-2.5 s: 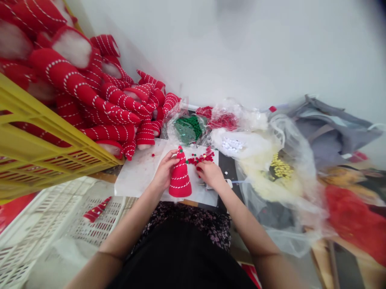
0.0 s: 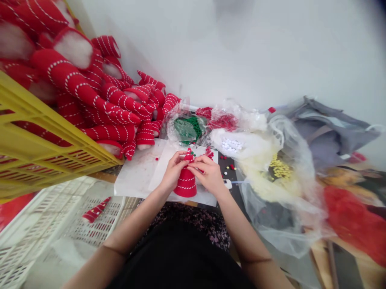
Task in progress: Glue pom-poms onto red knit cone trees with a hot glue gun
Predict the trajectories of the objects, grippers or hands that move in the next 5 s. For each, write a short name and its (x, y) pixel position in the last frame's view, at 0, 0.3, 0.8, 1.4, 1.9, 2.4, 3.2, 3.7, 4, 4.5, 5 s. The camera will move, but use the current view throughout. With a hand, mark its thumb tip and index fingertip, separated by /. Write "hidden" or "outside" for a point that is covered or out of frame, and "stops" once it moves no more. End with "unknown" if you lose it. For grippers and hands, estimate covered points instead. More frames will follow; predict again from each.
red knit cone tree with white stripes: (186, 178) (184, 177) (179, 172) (181, 172) stops
left hand: (190, 162)/(188, 154) (187, 162)/(184, 154) (177, 156)/(174, 149) (180, 156)/(176, 150) (180, 156)/(177, 150) (178, 157)/(174, 149) (176, 155)/(174, 148) (179, 156)/(177, 150) stops
right hand: (191, 166)/(188, 168) (217, 156)/(218, 155) (211, 163)/(210, 162) (207, 163)/(205, 162) (191, 178)/(190, 179) (204, 167)/(206, 166) (217, 168)/(213, 166) (210, 169)/(205, 168) (206, 170)/(203, 170) (223, 159)/(221, 161) (230, 169)/(229, 167)

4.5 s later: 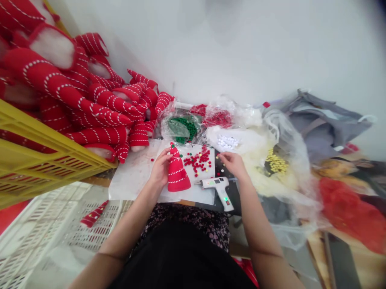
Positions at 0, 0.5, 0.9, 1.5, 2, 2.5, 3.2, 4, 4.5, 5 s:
red knit cone tree with white stripes: (177, 172) (178, 172) (177, 172) (178, 172) (177, 173) (181, 176) (181, 176) (183, 177) (183, 177) (179, 175)
small yellow pom-pom: hidden (224, 163) (229, 160) hidden hidden (189, 164) (185, 161) (181, 158) (185, 158) (176, 154)
small yellow pom-pom: hidden (220, 165) (220, 165) (217, 163) hidden hidden (180, 177) (181, 181) (180, 180) (172, 176)
left hand: (173, 156)/(171, 149) (174, 156)/(172, 149) (174, 156)/(172, 149) (175, 157)/(172, 149) (173, 157)/(172, 149) (176, 158)/(176, 151) (183, 160)/(178, 151) (184, 163)/(183, 153) (184, 162)/(181, 153) (175, 158)/(174, 151)
right hand: (219, 156)/(217, 159) (226, 166)/(226, 165) (229, 161)/(228, 161) (217, 163)/(213, 159) (217, 159)/(215, 159) (187, 167)/(188, 165) (182, 177)/(177, 181) (188, 161)/(183, 162) (191, 166)/(190, 170) (222, 157)/(221, 154)

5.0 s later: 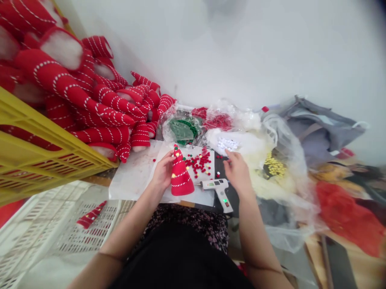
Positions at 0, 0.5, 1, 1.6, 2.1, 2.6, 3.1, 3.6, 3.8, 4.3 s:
small white pom-pom: (218, 173) (218, 172) (217, 172) (187, 171) (186, 172) (186, 173) (184, 170) (186, 171) (183, 171) (188, 175)
right hand: (223, 159)/(222, 156) (194, 171)/(197, 172) (220, 172)/(219, 173) (192, 173)/(189, 176) (190, 171)/(188, 173) (188, 171)/(186, 175) (229, 152)/(229, 154) (186, 178)/(195, 155) (190, 174)/(191, 161) (195, 168)/(189, 160)

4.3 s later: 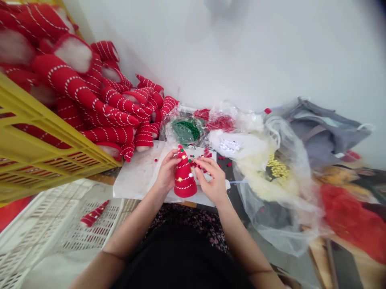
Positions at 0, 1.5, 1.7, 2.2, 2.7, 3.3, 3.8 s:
red knit cone tree with white stripes: (184, 177) (168, 195) (168, 194) (164, 195) (96, 250) stops
small white pom-pom: (191, 175) (180, 191) (178, 190) (172, 189) hidden hidden hidden
small yellow pom-pom: (183, 157) (175, 171) (172, 169) (166, 168) hidden hidden hidden
small yellow pom-pom: (180, 179) (169, 196) (165, 194) (158, 193) hidden hidden hidden
left hand: (182, 160)/(179, 152) (175, 174)/(170, 165) (171, 172)/(167, 163) (164, 171)/(163, 162) (99, 196)/(97, 194) (190, 179)/(183, 187) (192, 179)/(192, 186)
right hand: (197, 168)/(191, 160) (192, 167)/(187, 162) (194, 165)/(194, 164) (176, 175)/(176, 170) (194, 164)/(193, 161) (198, 173)/(196, 167) (192, 177)/(193, 170)

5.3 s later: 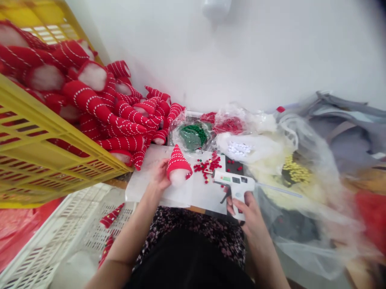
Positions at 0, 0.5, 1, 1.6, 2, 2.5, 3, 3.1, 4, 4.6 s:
white hot glue gun: (236, 182) (229, 188) (218, 191) (221, 193) (217, 190) (219, 191) (221, 188) (220, 188) (212, 195) (212, 199)
right hand: (230, 198)/(234, 191) (224, 196)/(219, 195) (214, 200)/(212, 204) (217, 201)/(214, 198) (212, 197)/(210, 200) (215, 200)/(212, 196) (216, 196)/(213, 197) (217, 195)/(213, 197) (210, 204)/(210, 198) (211, 208)/(211, 197)

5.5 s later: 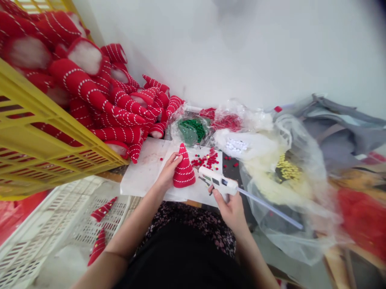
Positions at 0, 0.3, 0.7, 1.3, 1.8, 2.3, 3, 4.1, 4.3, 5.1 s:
white hot glue gun: (220, 181) (217, 180) (220, 181) (214, 177) (217, 175) (216, 174) (228, 189) (223, 190) stops
left hand: (184, 157)/(182, 157) (184, 158)/(183, 156) (183, 158)/(182, 156) (185, 165)/(184, 158) (185, 164)/(183, 158) (187, 165)/(185, 158) (182, 160)/(180, 156) (186, 161)/(183, 158) stops
right hand: (215, 190)/(214, 187) (212, 188)/(210, 189) (214, 187)/(214, 185) (208, 185)/(207, 183) (212, 183)/(212, 179) (210, 183)/(212, 176) (228, 187)/(231, 192) (207, 166)/(205, 166) (191, 169)/(189, 171) (206, 168)/(202, 169)

